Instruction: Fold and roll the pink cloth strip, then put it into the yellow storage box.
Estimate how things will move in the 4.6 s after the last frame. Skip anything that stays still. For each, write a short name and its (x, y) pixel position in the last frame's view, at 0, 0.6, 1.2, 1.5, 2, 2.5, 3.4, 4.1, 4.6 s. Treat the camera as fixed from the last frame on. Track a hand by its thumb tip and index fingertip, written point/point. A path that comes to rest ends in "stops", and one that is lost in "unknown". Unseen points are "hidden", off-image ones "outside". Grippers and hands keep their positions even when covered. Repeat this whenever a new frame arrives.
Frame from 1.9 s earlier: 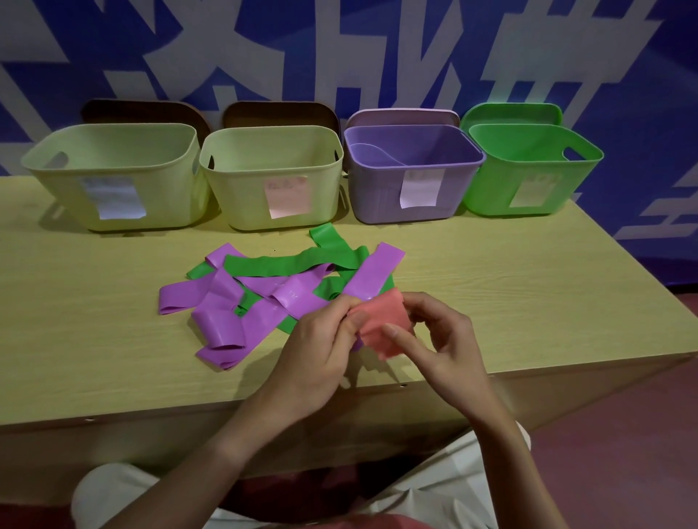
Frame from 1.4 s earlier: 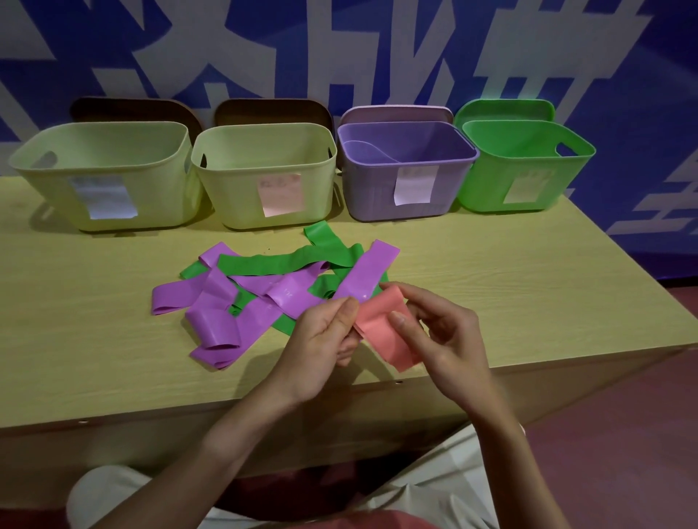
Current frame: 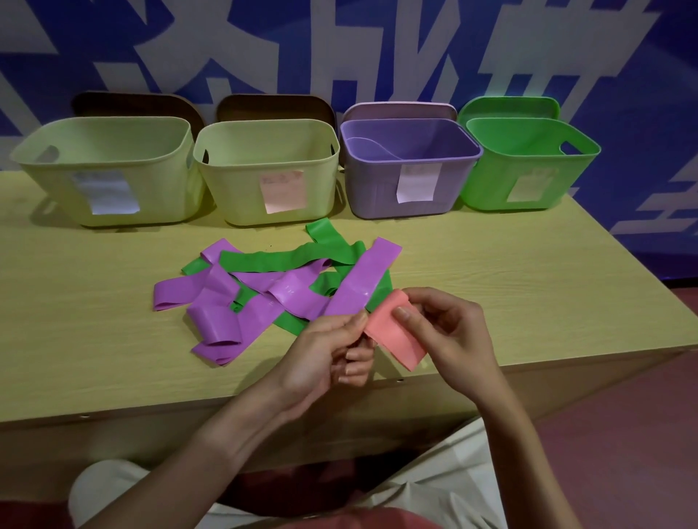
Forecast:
pink cloth strip: (394, 328) (385, 322) (397, 329) (401, 322) (386, 314) (386, 326) (334, 308) (258, 163) (278, 153)
left hand: (369, 317)/(367, 342) (365, 321)/(372, 319) (376, 321)/(385, 348) (377, 327)/(381, 316) (374, 321)/(378, 317) (374, 329)/(380, 349) (322, 321)/(344, 324) (255, 177)/(261, 168) (278, 159)/(277, 161)
right hand: (392, 311)/(389, 299) (386, 319)/(381, 302) (393, 321)/(394, 298) (398, 311)/(399, 296) (389, 314)/(392, 281) (392, 324)/(382, 295) (347, 298)/(329, 275) (306, 154)/(302, 137) (303, 137)/(310, 125)

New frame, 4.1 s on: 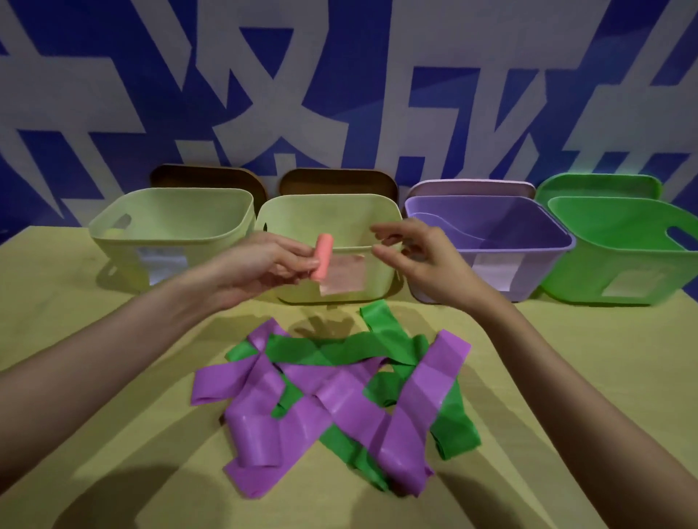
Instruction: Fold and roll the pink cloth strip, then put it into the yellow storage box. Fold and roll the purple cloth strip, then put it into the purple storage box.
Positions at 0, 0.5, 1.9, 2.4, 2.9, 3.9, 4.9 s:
pink cloth strip: (322, 257) (337, 230) (353, 251) (354, 238) hidden hidden hidden
purple cloth strip: (421, 401) (421, 401) (421, 401) (421, 401) (421, 401) (417, 369) (399, 363)
left hand: (316, 272)/(322, 258) (337, 235)/(335, 235) (341, 256)/(347, 251) (351, 192)/(350, 193) (356, 368)/(363, 363) (378, 423)/(374, 422) (305, 381)/(298, 352)
right hand: (373, 249)/(369, 228) (365, 217)/(373, 203) (370, 216)/(377, 213) (380, 193)/(386, 190) (432, 309)/(433, 288) (480, 324)/(480, 321) (525, 362)/(517, 359)

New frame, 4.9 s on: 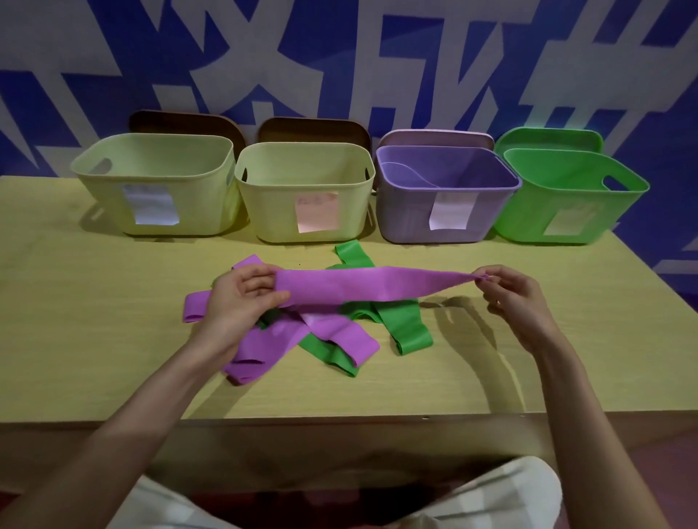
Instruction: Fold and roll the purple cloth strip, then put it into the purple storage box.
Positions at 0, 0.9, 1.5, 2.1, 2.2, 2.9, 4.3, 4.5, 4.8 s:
purple cloth strip: (371, 285) (463, 314) (462, 316) (465, 320) (465, 320) (464, 320) (464, 317) stops
left hand: (288, 297)/(281, 271) (473, 380)/(480, 373) (460, 390)/(465, 375) (457, 393)/(453, 387) (457, 393)/(452, 388) (453, 385)/(446, 384) (452, 378)/(448, 374) (451, 372)/(447, 375) (453, 372)/(447, 371)
right hand: (477, 283)/(471, 279) (468, 260)/(483, 243) (500, 379)/(492, 371) (481, 399)/(476, 394) (482, 399)/(477, 395) (478, 397)/(475, 388) (474, 377)/(476, 381) (470, 381)/(475, 375) (466, 380)/(474, 371)

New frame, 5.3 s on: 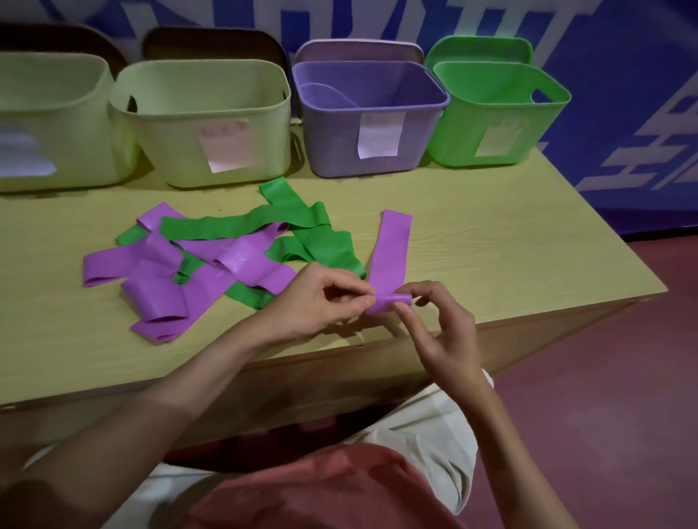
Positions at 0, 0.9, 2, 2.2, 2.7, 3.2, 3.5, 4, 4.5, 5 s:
purple cloth strip: (389, 267) (352, 263) (277, 287) (281, 295) (267, 300) (278, 307) (268, 299) (274, 302) (270, 297) (274, 302)
left hand: (371, 301)/(380, 297) (337, 238)/(345, 267) (240, 233)/(264, 267) (239, 238)/(252, 285) (229, 249)/(246, 285) (236, 257)/(251, 301) (235, 249)/(256, 292) (236, 245)/(255, 301) (237, 243)/(246, 295) (243, 255)/(255, 286)
right hand: (395, 302)/(398, 294) (360, 258)/(358, 243) (267, 262)/(269, 221) (269, 264)/(272, 257) (259, 281)/(258, 259) (266, 279)/(270, 264) (262, 276)/(262, 255) (272, 275)/(272, 254) (266, 269)/(263, 225) (263, 270)/(258, 257)

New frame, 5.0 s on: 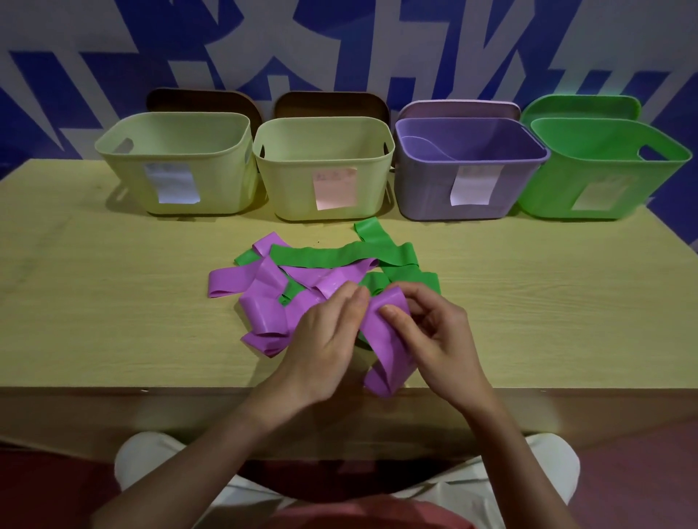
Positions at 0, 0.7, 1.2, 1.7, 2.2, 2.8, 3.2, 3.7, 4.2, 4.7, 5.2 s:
purple cloth strip: (387, 335) (393, 336) (395, 319) (398, 322) (399, 322) (401, 319) (402, 313) (399, 315) (399, 309) stops
left hand: (367, 289)/(370, 318) (371, 281)/(375, 332) (372, 277)/(371, 315) (376, 275)/(384, 314) (377, 279)/(369, 321) (384, 272)/(381, 317) (383, 269)/(366, 315) (382, 269)/(380, 309) (376, 258)/(375, 307) (370, 265)/(374, 308) (369, 264)/(386, 300)
right hand: (379, 305)/(376, 293) (388, 311)/(390, 295) (394, 295)/(395, 271) (396, 302)/(394, 291) (398, 302)/(397, 263) (402, 304)/(395, 281) (401, 298)/(397, 276) (402, 301)/(398, 269) (398, 291)/(394, 268) (396, 294)/(405, 257) (391, 290)/(398, 266)

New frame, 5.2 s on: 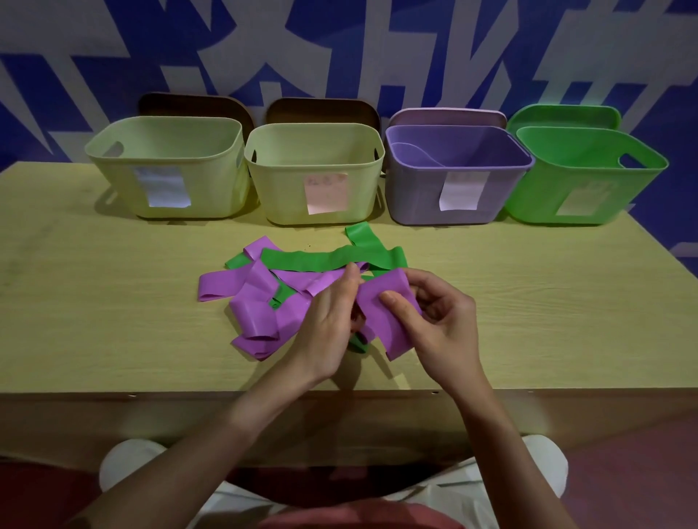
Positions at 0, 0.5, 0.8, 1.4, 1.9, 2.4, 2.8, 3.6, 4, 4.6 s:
purple cloth strip: (386, 311) (389, 298) (388, 304) (387, 291) (388, 300) (397, 306) (388, 313) (422, 259) (457, 140) (472, 176)
left hand: (358, 267)/(375, 302) (359, 267)/(347, 317) (360, 265)/(354, 317) (363, 276)/(355, 319) (376, 298)/(372, 306) (377, 300)/(381, 324) (376, 300)/(378, 329) (417, 263)/(425, 268) (456, 144)/(458, 144) (463, 176)/(471, 176)
right hand: (380, 293)/(387, 268) (385, 289)/(390, 250) (383, 292)/(390, 264) (391, 291)/(393, 260) (393, 296)/(398, 275) (394, 315)/(403, 274) (404, 314)/(393, 284) (439, 260)/(425, 228) (517, 160)/(525, 146) (507, 157)/(511, 144)

